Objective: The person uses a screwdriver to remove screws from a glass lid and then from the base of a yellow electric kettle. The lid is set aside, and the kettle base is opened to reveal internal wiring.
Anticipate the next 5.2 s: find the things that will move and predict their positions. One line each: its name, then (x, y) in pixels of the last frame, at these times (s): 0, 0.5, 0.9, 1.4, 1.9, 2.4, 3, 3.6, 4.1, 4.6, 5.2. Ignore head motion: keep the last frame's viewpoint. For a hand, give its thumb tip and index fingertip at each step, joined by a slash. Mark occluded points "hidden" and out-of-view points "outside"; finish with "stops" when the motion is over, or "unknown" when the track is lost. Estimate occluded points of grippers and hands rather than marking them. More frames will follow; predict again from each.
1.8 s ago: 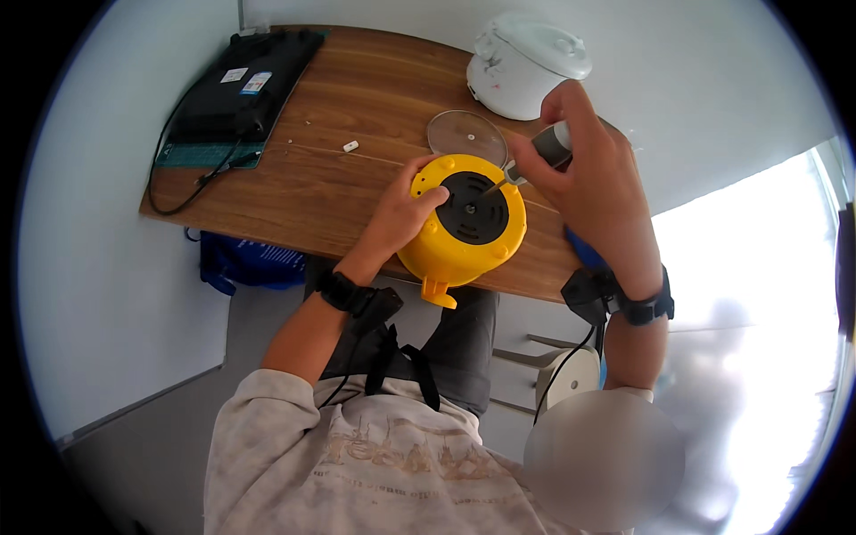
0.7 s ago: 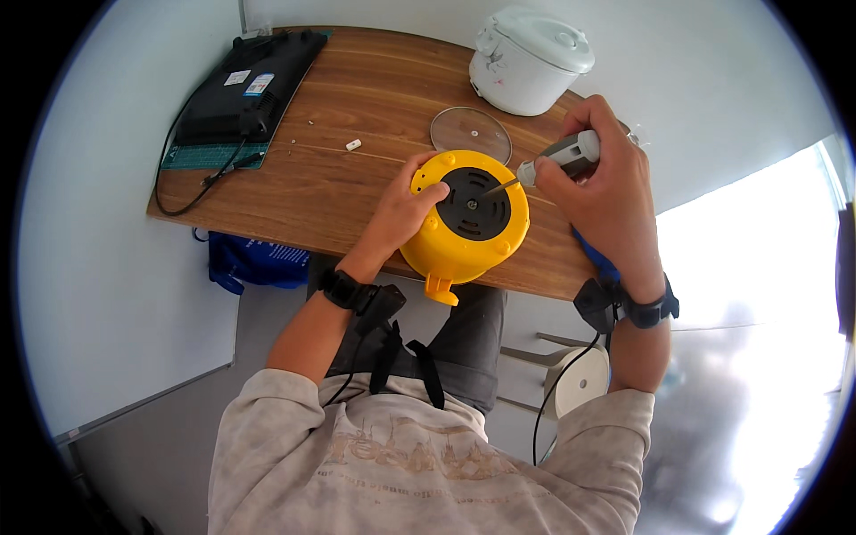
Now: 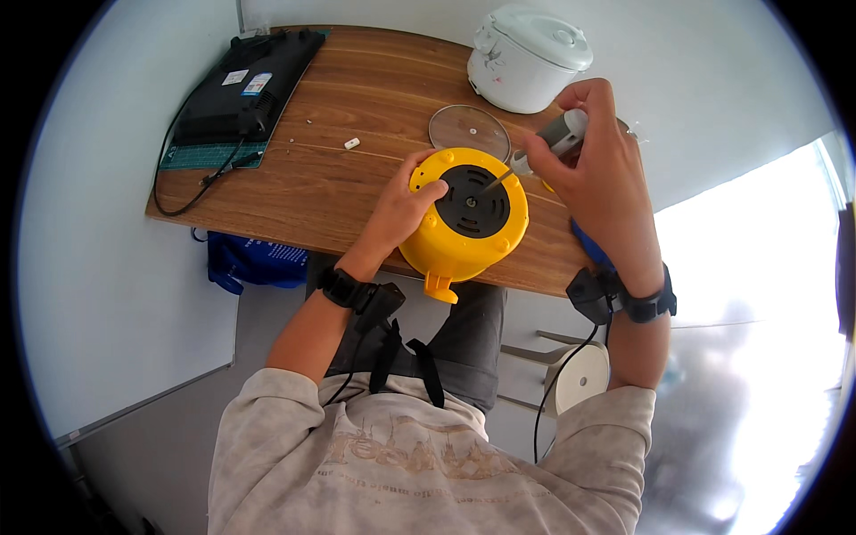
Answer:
yellow electric kettle: (463, 218) (463, 219) (463, 218) (464, 219) (464, 219) (463, 219) (464, 219) (476, 222) stops
gray-handled screwdriver: (538, 151) (526, 159) (527, 152) (520, 145) (509, 147) (513, 155) (531, 173) (573, 189) (569, 192) (598, 197) (598, 205)
left hand: (443, 181)/(440, 158) (444, 181)/(439, 158) (443, 182)/(439, 158) (444, 182)/(440, 158) (444, 181)/(440, 159) (441, 182)/(439, 157) (441, 182)/(433, 156) (443, 182)/(445, 163) (460, 201)/(462, 191) (461, 197)/(462, 190) (465, 184)/(463, 180)
right hand: (525, 136)/(562, 114) (510, 151)/(548, 119) (507, 154)/(539, 120) (512, 127)/(538, 107) (504, 163)/(512, 120) (504, 173)/(505, 119) (539, 186)/(538, 139) (581, 198)/(602, 170) (578, 201)/(597, 172) (609, 209)/(640, 184) (611, 217)/(640, 192)

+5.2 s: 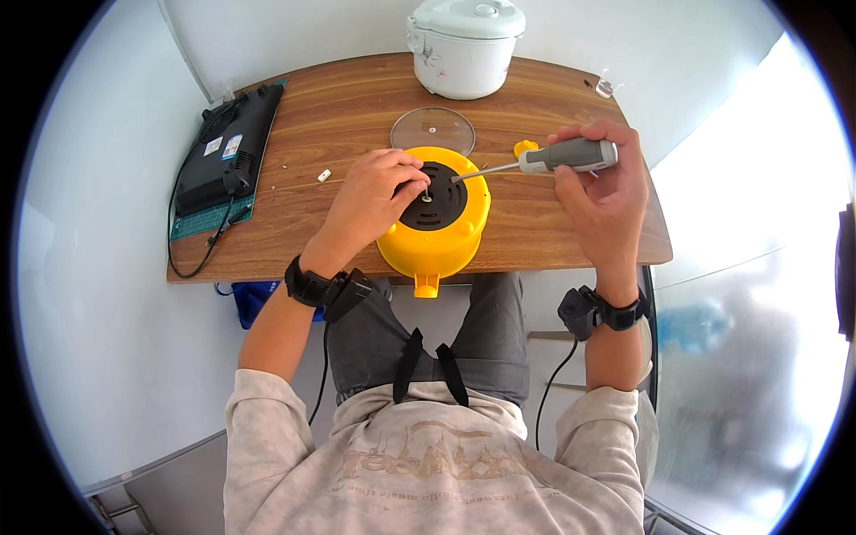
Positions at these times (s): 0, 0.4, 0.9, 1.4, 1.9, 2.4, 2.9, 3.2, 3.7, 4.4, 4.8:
gray-handled screwdriver: (539, 160) (533, 170) (520, 177) (512, 181) (518, 183) (539, 188) (523, 212) (493, 224) (536, 183) (543, 177) (567, 195)
small metal screw with washer: (427, 197) (427, 200) (427, 204) (429, 205) (430, 205) (422, 190) (455, 203) (452, 211) (503, 181) (530, 186) (528, 184)
left hand: (422, 183)/(421, 179) (419, 185)/(420, 182) (416, 201)/(417, 188) (421, 210)/(420, 199) (423, 210)/(424, 202) (411, 191)/(416, 185) (446, 198)/(454, 185) (440, 215)/(445, 201) (413, 188)/(417, 174) (400, 207)/(404, 196) (402, 208)/(405, 197)
right hand: (559, 168)/(580, 131) (551, 174)/(570, 139) (533, 182)/(551, 147) (525, 184)/(543, 152) (533, 187)/(552, 156) (565, 191)/(581, 164) (479, 209)/(491, 189) (454, 224)/(464, 210) (507, 184)/(512, 181) (534, 187)/(538, 185) (552, 173)/(560, 155)

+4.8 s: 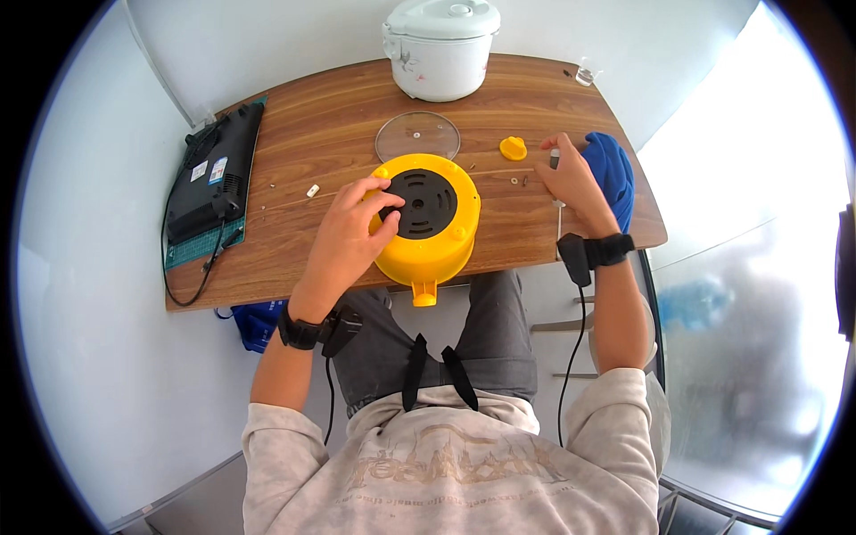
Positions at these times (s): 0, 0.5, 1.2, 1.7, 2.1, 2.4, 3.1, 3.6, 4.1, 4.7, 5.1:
yellow electric kettle: (424, 222) (423, 222) (425, 223) (424, 220) (423, 218) (423, 217) (421, 220) (421, 220) (421, 221) (415, 222) (390, 214)
gray-handled screwdriver: (556, 187) (567, 174) (497, 207) (460, 233) (490, 258) (485, 269) (486, 263) (526, 260) (497, 250) (492, 257) (462, 234)
round black vented base cover: (419, 203) (419, 203) (419, 203) (419, 203) (414, 201) (413, 194) (372, 170) (324, 263) (337, 284) (328, 300) (314, 288)
left hand: (393, 217)/(394, 206) (396, 196)/(397, 184) (435, 251)/(406, 182) (435, 241)/(399, 182) (432, 241)/(415, 186) (428, 235)/(415, 182) (354, 181)/(370, 147) (346, 206)/(349, 188) (361, 234)/(361, 213) (351, 246)/(348, 213) (326, 230)/(327, 211)
right hand: (539, 167)/(545, 148) (554, 175)/(594, 141) (481, 223)/(526, 185) (449, 228)/(477, 230) (497, 284)/(506, 255) (492, 290)/(497, 261) (499, 282)/(502, 250) (504, 273)/(503, 236) (459, 271)/(482, 209) (457, 275)/(480, 208) (430, 257)/(447, 196)

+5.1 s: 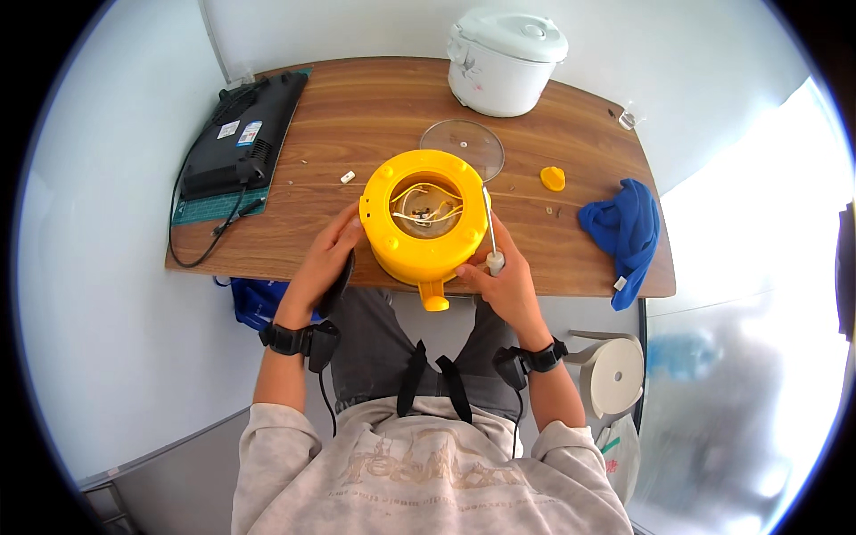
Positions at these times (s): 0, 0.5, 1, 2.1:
yellow electric kettle: (425, 219) (409, 187) (391, 156) (361, 133)
gray-handled screwdriver: (495, 254) (470, 222) (444, 188) (470, 197)
round black vented base cover: (338, 281) (346, 250) (298, 190) (302, 139)
left hand: (359, 222)/(361, 202) (335, 209)/(340, 193) (283, 188)/(284, 171) (305, 155)/(292, 132)
right hand: (459, 271)/(486, 214) (438, 229)/(463, 195) (421, 180)/(427, 180) (454, 215)/(463, 199)

